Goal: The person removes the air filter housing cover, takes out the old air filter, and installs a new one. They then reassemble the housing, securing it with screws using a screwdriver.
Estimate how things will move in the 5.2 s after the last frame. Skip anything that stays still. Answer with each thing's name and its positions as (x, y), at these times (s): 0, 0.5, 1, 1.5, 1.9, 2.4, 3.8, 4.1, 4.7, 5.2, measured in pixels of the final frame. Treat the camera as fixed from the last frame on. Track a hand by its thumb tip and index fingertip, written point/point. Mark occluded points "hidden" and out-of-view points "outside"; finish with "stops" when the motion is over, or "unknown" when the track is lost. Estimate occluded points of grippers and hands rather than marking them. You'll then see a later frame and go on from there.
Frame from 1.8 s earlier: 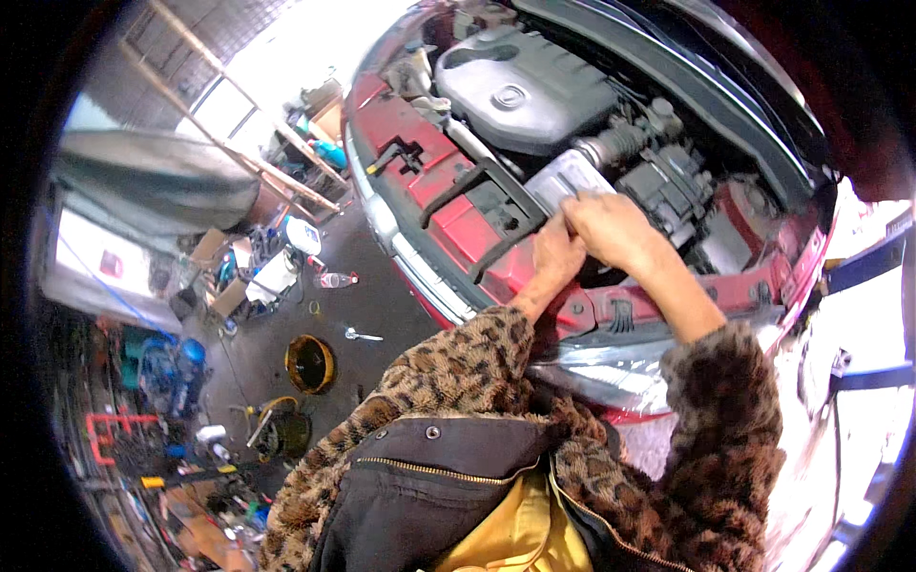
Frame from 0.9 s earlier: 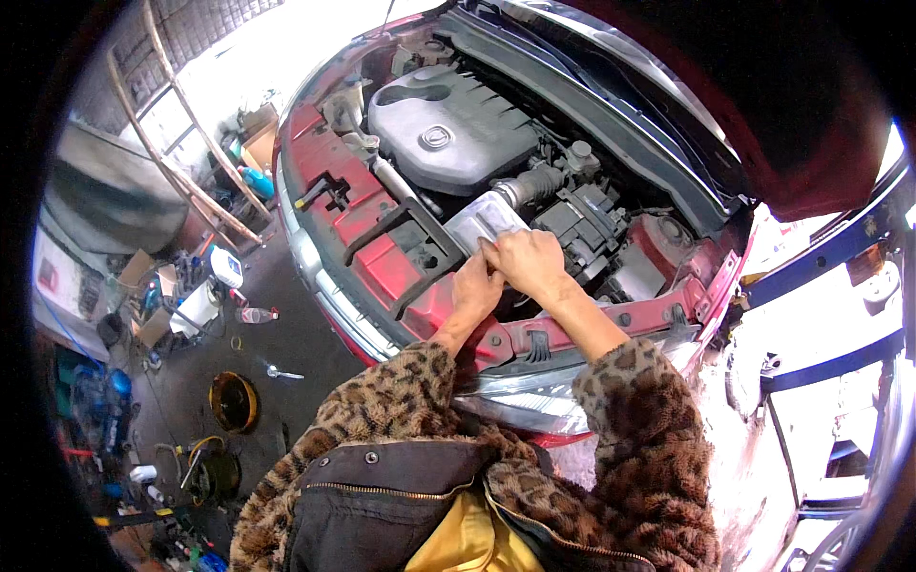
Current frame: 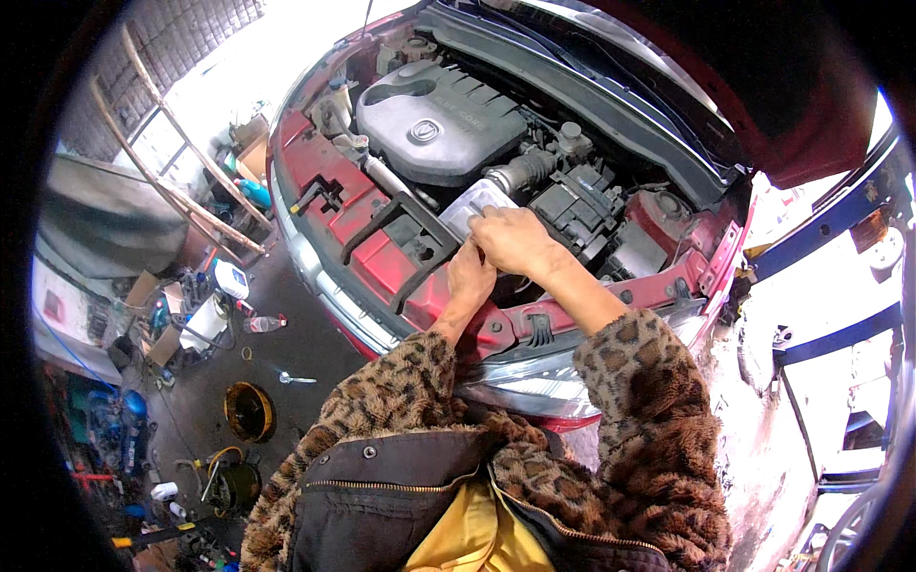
orange-handled screwdriver: hidden hidden (460, 238) (478, 230) (521, 208) (547, 206) (546, 211) (554, 219) (553, 212) (499, 171)
left hand: (495, 245)/(483, 240) (500, 246)/(484, 229) (473, 214)/(476, 237) (500, 221)/(490, 241) (549, 198)/(539, 219) (569, 192)/(559, 213) (567, 197)/(559, 218) (573, 203)/(563, 221) (574, 214)/(560, 224) (507, 140)/(499, 165)
right hand: (479, 238)/(487, 230) (466, 244)/(482, 234) (605, 331)/(609, 323) (602, 343)/(606, 335) (599, 343)/(604, 335) (596, 344)/(602, 335) stops

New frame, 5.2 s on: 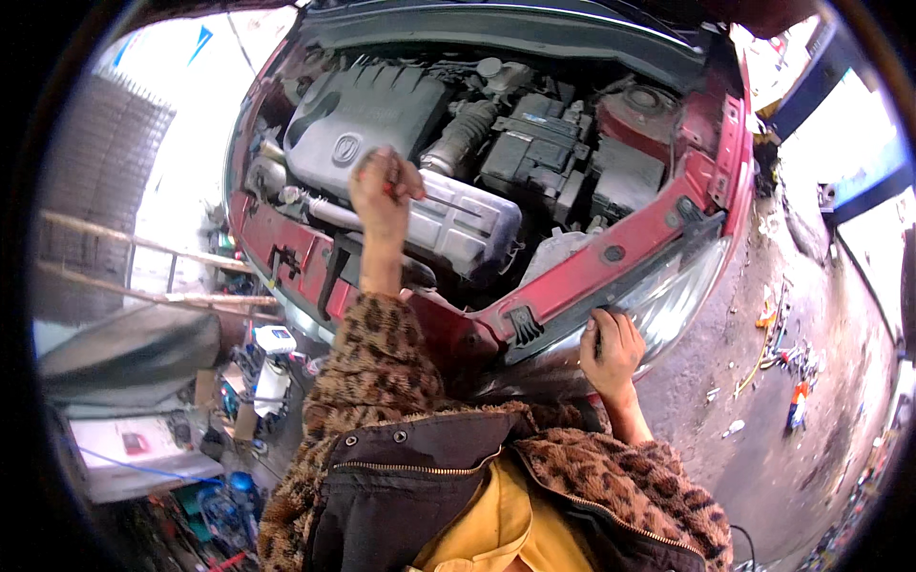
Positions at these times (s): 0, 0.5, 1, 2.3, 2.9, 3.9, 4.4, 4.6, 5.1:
orange-handled screwdriver: (389, 186) (315, 191) (324, 202) (322, 207) (322, 207) (344, 204) (342, 220) (327, 221) (345, 221)
left hand: (378, 149)/(387, 179) (325, 167)/(330, 183) (333, 179)/(340, 196) (326, 181)/(338, 197) (325, 180)/(335, 197) (323, 181)/(342, 191) (318, 204)/(335, 202) (321, 204)/(334, 212) (320, 200)/(331, 194)
right hand: (591, 324)/(594, 312) (616, 323)/(616, 312) (617, 321)/(621, 312) (616, 320)/(619, 310) (618, 321)/(621, 312) (619, 320)/(621, 313) (620, 323)/(623, 315) (622, 324)/(626, 318) (615, 316)/(620, 308)

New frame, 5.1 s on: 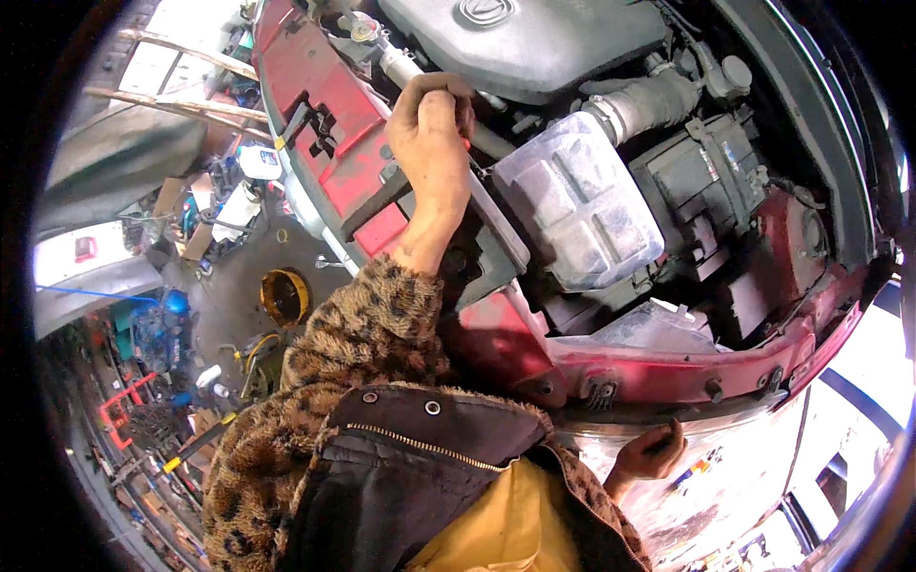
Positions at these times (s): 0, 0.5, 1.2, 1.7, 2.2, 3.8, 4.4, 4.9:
orange-handled screwdriver: (465, 144) (484, 86) outside hidden hidden hidden hidden hidden
left hand: (438, 85)/(461, 84) (451, 130)/(479, 132) outside outside/(598, 24) (590, 15)/(606, 38) outside/(616, 58) (627, 52)/(588, 91) (622, 520)/(567, 420)

